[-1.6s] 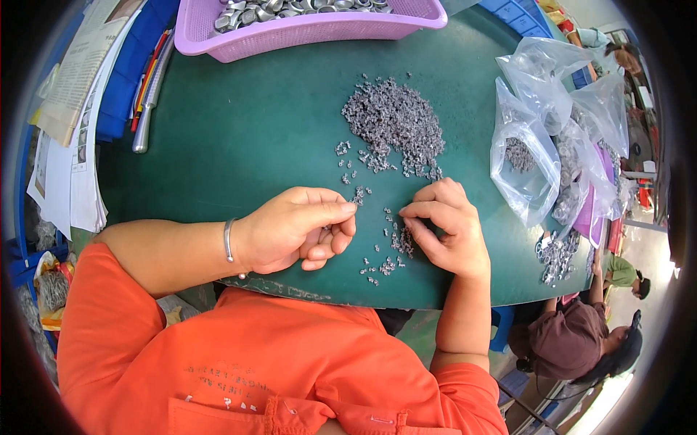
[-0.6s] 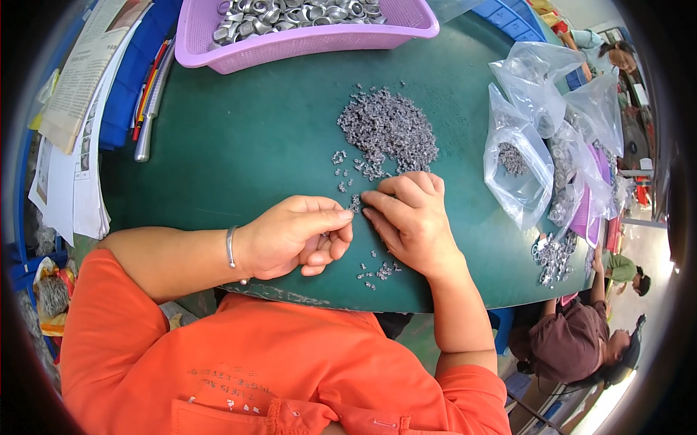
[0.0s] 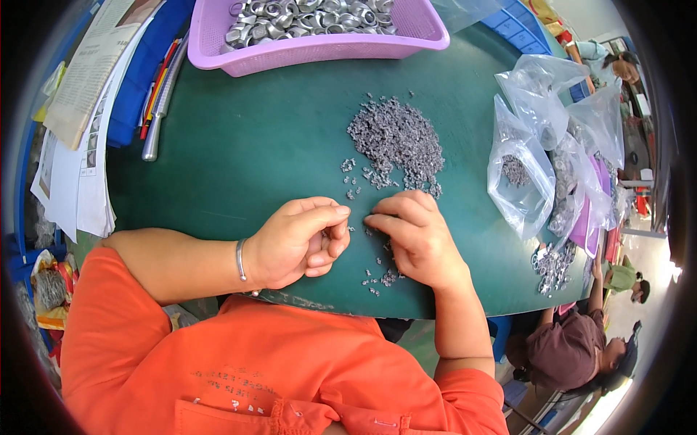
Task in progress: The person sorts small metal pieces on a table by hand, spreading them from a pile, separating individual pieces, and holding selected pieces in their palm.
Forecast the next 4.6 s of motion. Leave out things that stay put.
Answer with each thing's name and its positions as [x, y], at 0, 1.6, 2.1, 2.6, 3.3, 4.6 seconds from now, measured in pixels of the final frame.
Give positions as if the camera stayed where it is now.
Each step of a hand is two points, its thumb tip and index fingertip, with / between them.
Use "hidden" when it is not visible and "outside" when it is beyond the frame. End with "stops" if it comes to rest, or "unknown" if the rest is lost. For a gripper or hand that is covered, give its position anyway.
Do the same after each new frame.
handful of small grey metal pieces: [326, 233] hidden hidden hidden [322, 226] [304, 185]
right hand: [391, 233]/[373, 219] [413, 233]/[398, 224] [392, 234]/[389, 223] [391, 229]/[390, 220] [384, 244]/[382, 235] [359, 241]/[352, 229]

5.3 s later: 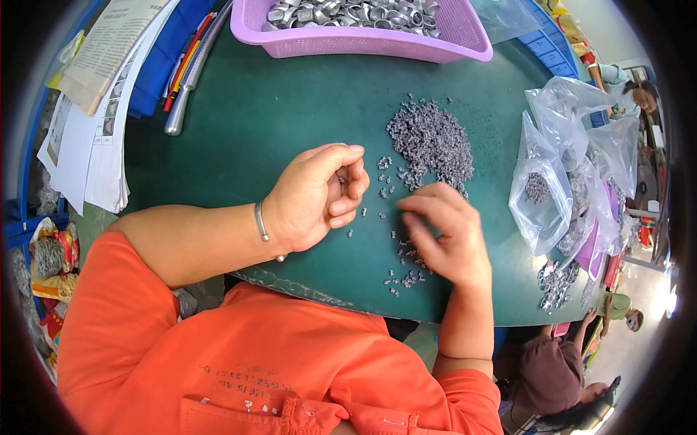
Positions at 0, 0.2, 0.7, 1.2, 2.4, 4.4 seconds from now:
right hand: [410, 217]/[407, 207] [391, 238]/[387, 228] [377, 230]/[377, 215] [404, 225]/[387, 198] [392, 229]/[393, 221] [400, 237]/[391, 223]

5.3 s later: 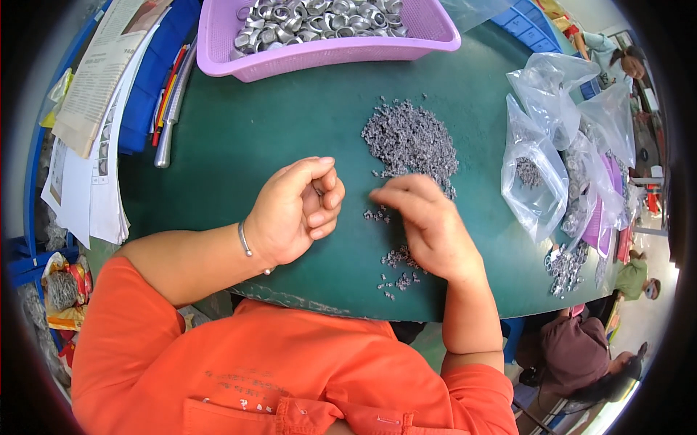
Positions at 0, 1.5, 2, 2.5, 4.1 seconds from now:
right hand: [406, 215]/[380, 192] [403, 215]/[402, 205] [410, 230]/[399, 220] [422, 212]/[414, 201] [400, 231]/[396, 219]

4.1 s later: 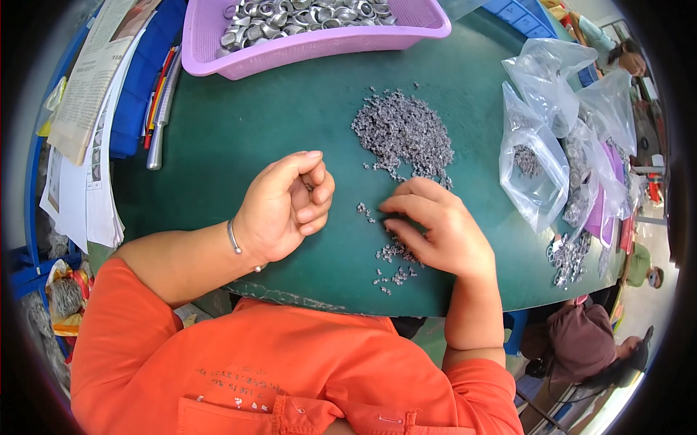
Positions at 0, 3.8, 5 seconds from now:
handful of small grey metal pieces: [308, 186] [309, 187] [321, 200]
left hand: [309, 146]/[310, 177] [311, 150]/[312, 178] [325, 164]/[333, 190]
right hand: [394, 225]/[389, 213] [397, 213]/[396, 205] [407, 196]/[389, 172]

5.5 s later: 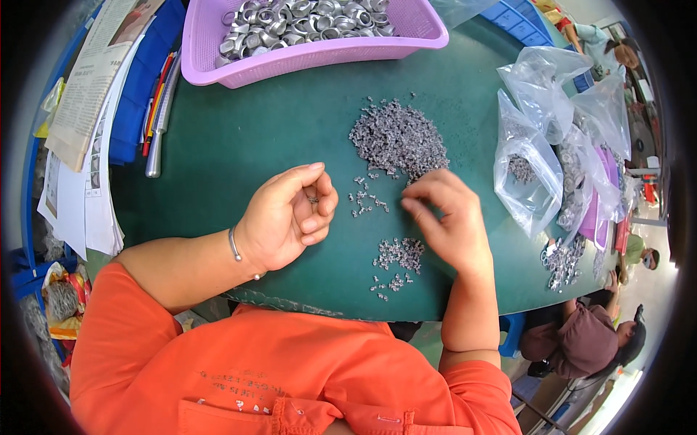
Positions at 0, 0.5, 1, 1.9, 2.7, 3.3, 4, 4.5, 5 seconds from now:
right hand: [409, 201]/[410, 193] [392, 211]/[390, 205] [401, 226]/[384, 211] [388, 223]/[374, 213] [387, 232]/[377, 227] [394, 222]/[364, 201] [394, 227]/[389, 220] [410, 221]/[399, 216] [406, 215]/[400, 206]

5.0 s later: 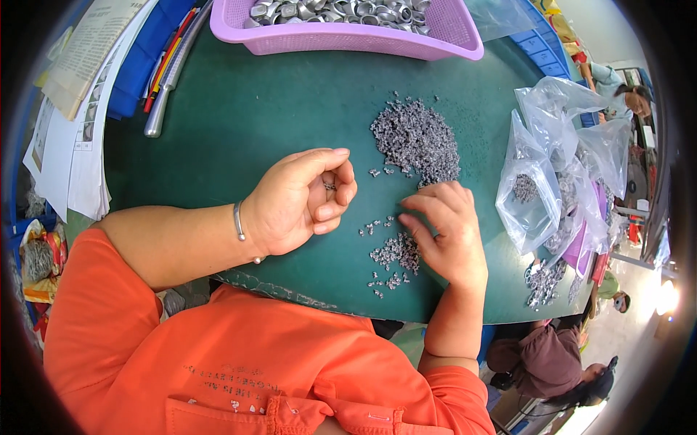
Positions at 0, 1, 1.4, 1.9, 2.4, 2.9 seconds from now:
right hand: [410, 215]/[408, 206] [389, 226]/[388, 218] [410, 221]/[410, 213] [376, 232]/[374, 223] [408, 228]/[397, 219] [407, 222]/[401, 212]

